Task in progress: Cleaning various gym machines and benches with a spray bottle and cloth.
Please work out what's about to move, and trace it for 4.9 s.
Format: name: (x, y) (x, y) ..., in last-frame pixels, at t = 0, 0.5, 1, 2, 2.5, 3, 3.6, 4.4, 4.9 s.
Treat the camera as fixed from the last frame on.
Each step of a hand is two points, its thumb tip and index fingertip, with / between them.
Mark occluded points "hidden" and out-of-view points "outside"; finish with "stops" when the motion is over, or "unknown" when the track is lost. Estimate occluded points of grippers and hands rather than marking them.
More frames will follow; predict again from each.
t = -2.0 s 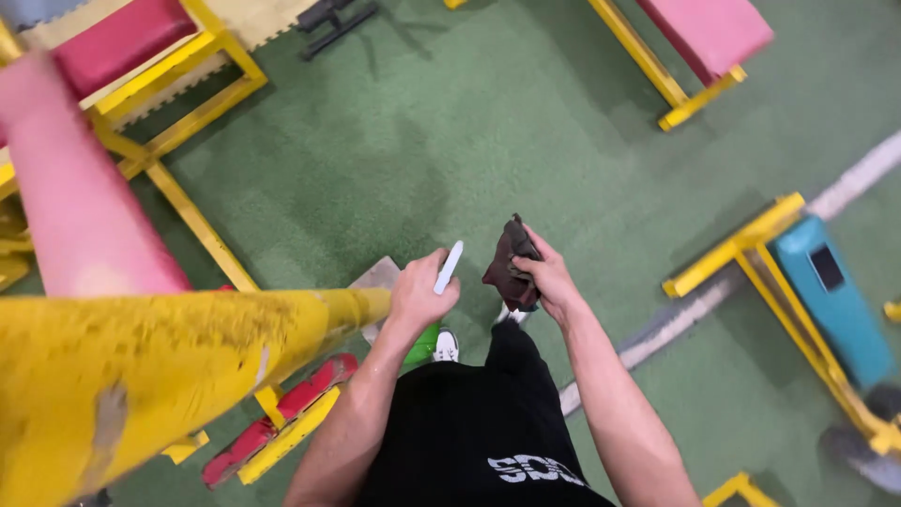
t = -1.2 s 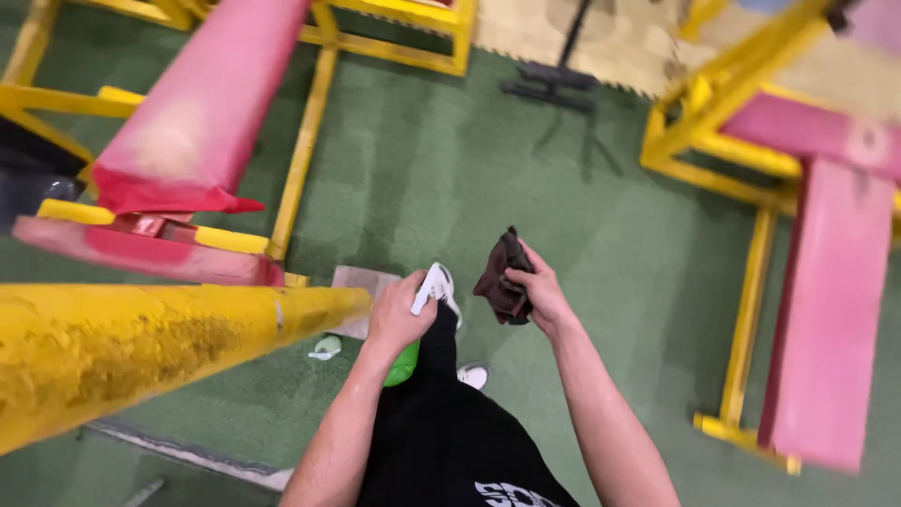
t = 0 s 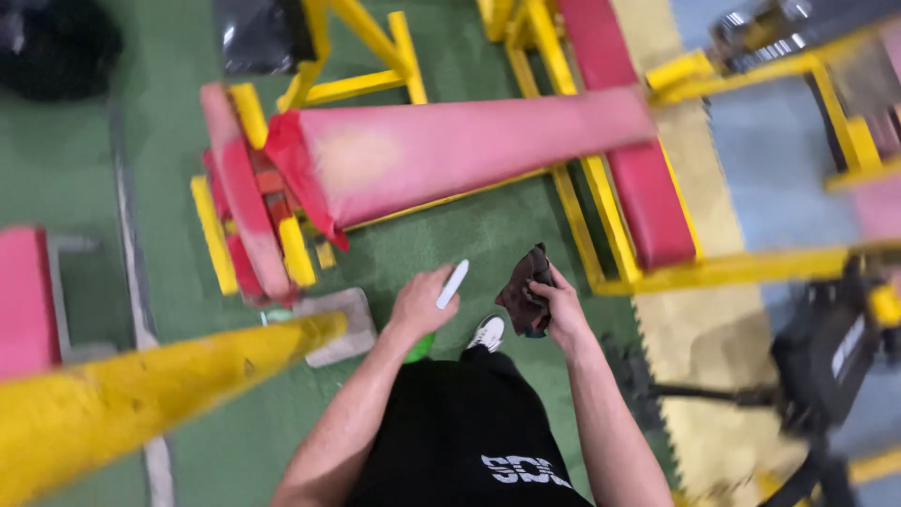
green spray bottle with white nozzle: (434, 313) (397, 284) (330, 209) (337, 186) (334, 192) (310, 192) (291, 193) (328, 168) (356, 150)
dark brown cleaning cloth: (525, 292) (496, 237) (430, 192) (321, 112) (329, 101) (307, 118) (308, 111) (351, 104) (397, 162)
left hand: (451, 296)/(455, 274) (396, 253)/(390, 241) (331, 177)/(328, 170) (331, 152)/(321, 152) (352, 177)/(319, 157) (310, 176)/(296, 162) (291, 178)/(278, 166) (330, 148)/(323, 139) (362, 122)/(360, 116)
right hand: (532, 285)/(537, 256) (500, 225)/(491, 205) (431, 183)/(428, 162) (305, 123)/(301, 97) (321, 103)/(319, 90) (303, 137)/(289, 118) (304, 124)/(297, 104) (346, 98)/(350, 84) (397, 182)/(394, 152)

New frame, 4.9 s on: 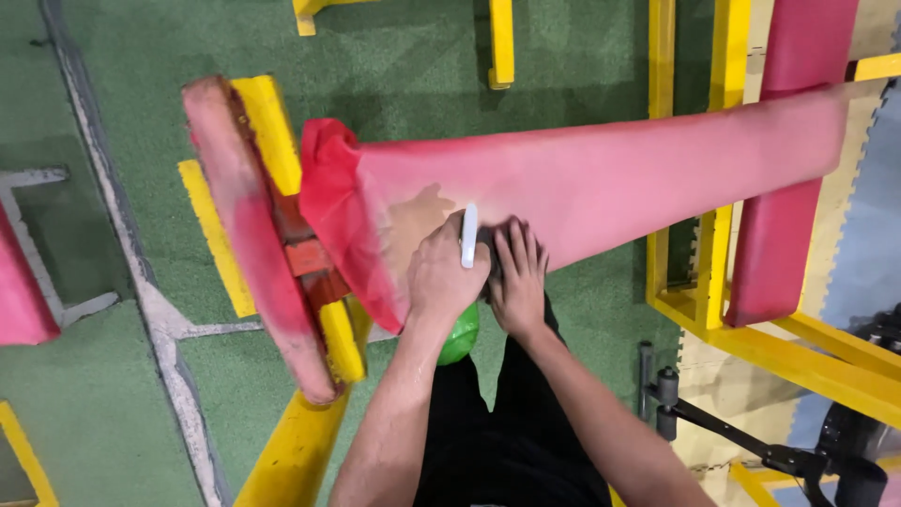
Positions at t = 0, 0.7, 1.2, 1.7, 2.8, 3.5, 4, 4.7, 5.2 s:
green spray bottle with white nozzle: (462, 293) (535, 257) (578, 243) (579, 239) (697, 206) (738, 195) (734, 187) (780, 165) (826, 172)
dark brown cleaning cloth: (500, 251) (577, 198) (574, 135) (602, 149) (697, 147) (738, 143) (735, 126) (778, 128) (849, 89)
left hand: (475, 243)/(469, 216) (563, 222)/(538, 180) (598, 185)/(581, 188) (597, 184)/(582, 173) (706, 178)/(690, 138) (750, 177)/(741, 135) (753, 163)/(741, 130) (808, 140)/(788, 121) (848, 147)/(826, 126)
right hand: (494, 279)/(498, 237) (567, 223)/(571, 185) (568, 120)/(569, 127) (594, 142)/(601, 118) (688, 159)/(695, 127) (733, 162)/(741, 131) (735, 134)/(737, 116) (770, 145)/(775, 120) (846, 93)/(864, 83)

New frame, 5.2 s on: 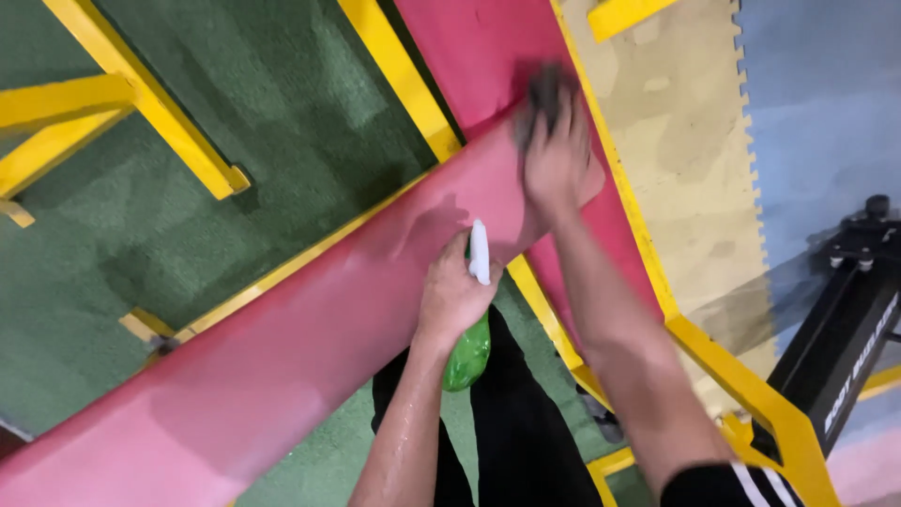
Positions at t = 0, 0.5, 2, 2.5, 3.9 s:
green spray bottle with white nozzle: (472, 310) (488, 314) (401, 445) (383, 443) (349, 497)
dark brown cleaning cloth: (545, 106) (563, 126) (430, 289) (430, 239) (399, 345)
left hand: (494, 262)/(473, 226) (512, 271)/(496, 235) (427, 424)/(410, 375) (398, 422)/(380, 385) (340, 474)/(313, 465)
right hand: (538, 117)/(565, 86) (561, 133)/(587, 104) (427, 319)/(466, 268) (435, 252)/(450, 217) (421, 353)/(389, 375)

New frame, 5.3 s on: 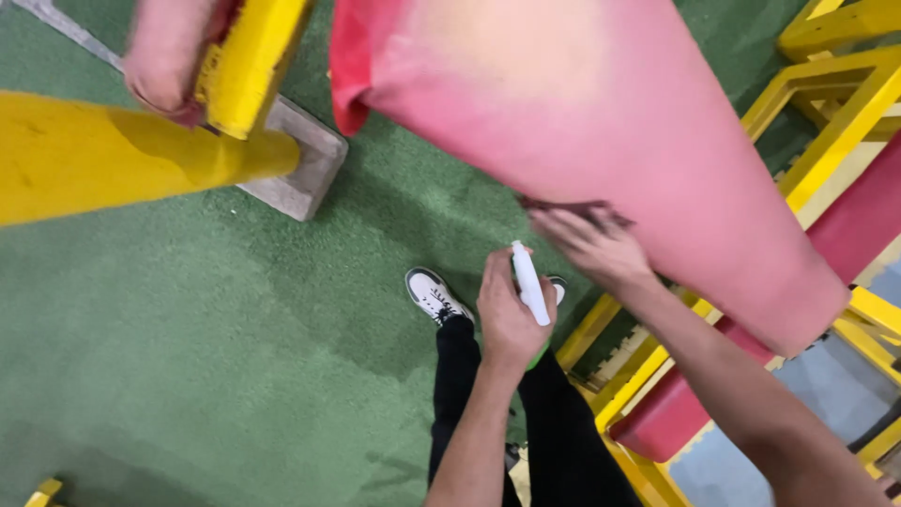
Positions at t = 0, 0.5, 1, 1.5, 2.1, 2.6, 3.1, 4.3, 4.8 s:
green spray bottle with white nozzle: (529, 303) (458, 266) (449, 265) (583, 299) (742, 334) (814, 345) outside (861, 223) (894, 183)
dark brown cleaning cloth: (574, 214) (442, 113) (483, 108) (608, 225) (736, 255) (800, 245) (833, 324) (882, 179) outside
left hand: (542, 278)/(523, 248) (471, 249)/(452, 215) (469, 241)/(456, 202) (602, 294)/(606, 251) (762, 323)/(769, 282) (830, 335)/(837, 306) outside (892, 191)/(863, 189) outside/(899, 159)
right hand: (567, 245)/(535, 221) (448, 166)/(390, 138) (482, 141)/(457, 76) (603, 267)/(602, 221) (723, 277)/(745, 243) (786, 256)/(810, 234) (796, 315)/(822, 295) (847, 189)/(875, 154) (895, 134)/outside

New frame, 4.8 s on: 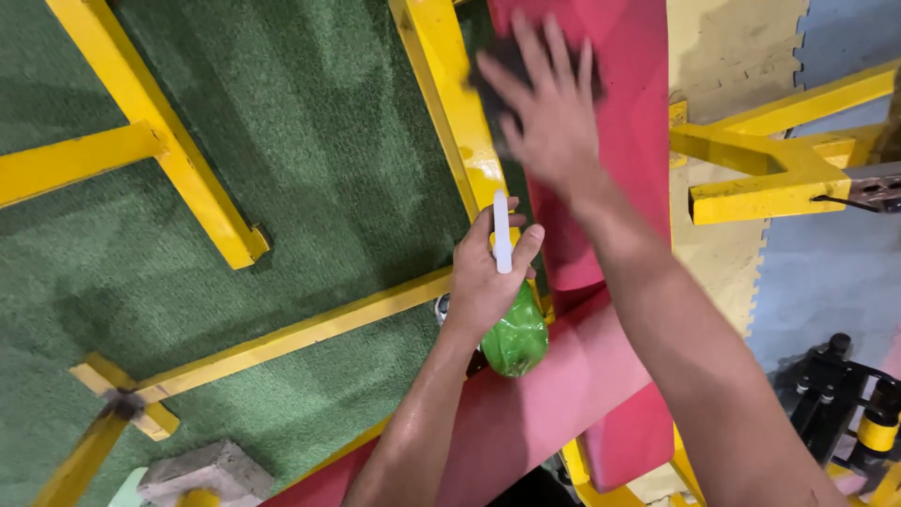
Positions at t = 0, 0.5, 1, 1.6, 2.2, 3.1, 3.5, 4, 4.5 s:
green spray bottle with white nozzle: (510, 293) (545, 242) (568, 240) (567, 245) (598, 335) (639, 477) (621, 480) (590, 502) (585, 504)
dark brown cleaning cloth: (532, 79) (573, 148) (643, 60) (641, 140) (609, 239) (669, 366) (670, 338) (642, 384) (594, 415)
left hand: (539, 231)/(515, 200) (592, 189)/(561, 149) (629, 214)/(597, 163) (629, 212)/(592, 158) (647, 292)/(611, 248) (689, 459)/(665, 400) (663, 464)/(651, 417) (622, 482)/(612, 443) (616, 482)/(613, 449)
right hand: (504, 120)/(481, 56) (563, 176)/(571, 121) (636, 70)/(690, 21) (654, 144)/(692, 114) (572, 272)/(579, 228) (677, 388)/(675, 358) (667, 351)/(681, 329) (631, 401)/(641, 376) (566, 433)/(581, 404)

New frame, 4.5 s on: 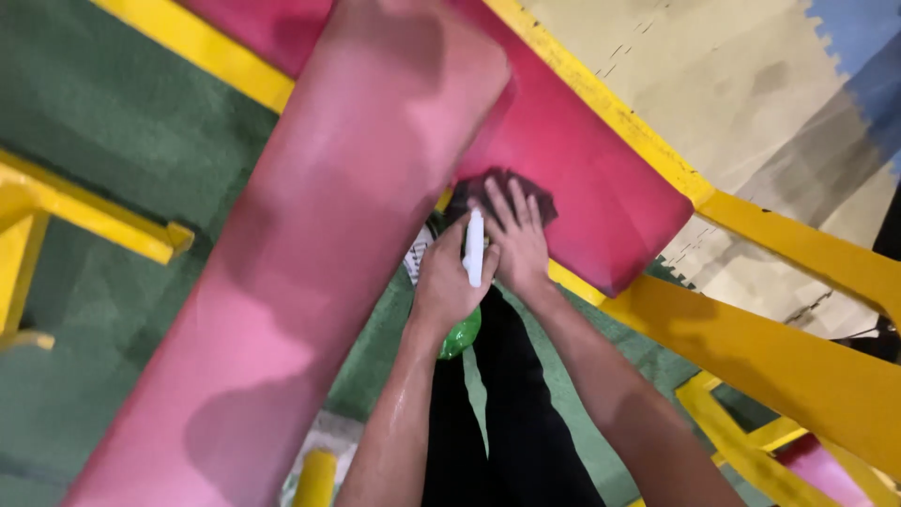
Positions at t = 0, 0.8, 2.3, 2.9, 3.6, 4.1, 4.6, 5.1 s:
green spray bottle with white nozzle: (465, 289) (486, 309) (584, 317) (590, 290) (552, 251) (505, 308) (451, 339) (436, 344)
dark brown cleaning cloth: (504, 200) (568, 151) (650, 244) (671, 143) (655, 125) (542, 180) (531, 254) (526, 268)
left hand: (496, 246)/(474, 210) (520, 281)/(505, 237) (610, 312)/(613, 259) (616, 275)/(614, 227) (574, 218)/(557, 175) (526, 275)/(504, 234) (469, 306)/(447, 269) (470, 322)/(453, 280)
right hand: (485, 238)/(476, 194) (548, 166)/(576, 119) (644, 244)/(680, 239) (667, 160)/(689, 134) (650, 140)/(647, 115) (539, 215)/(528, 180) (523, 285)/(498, 257) (528, 295)/(503, 259)

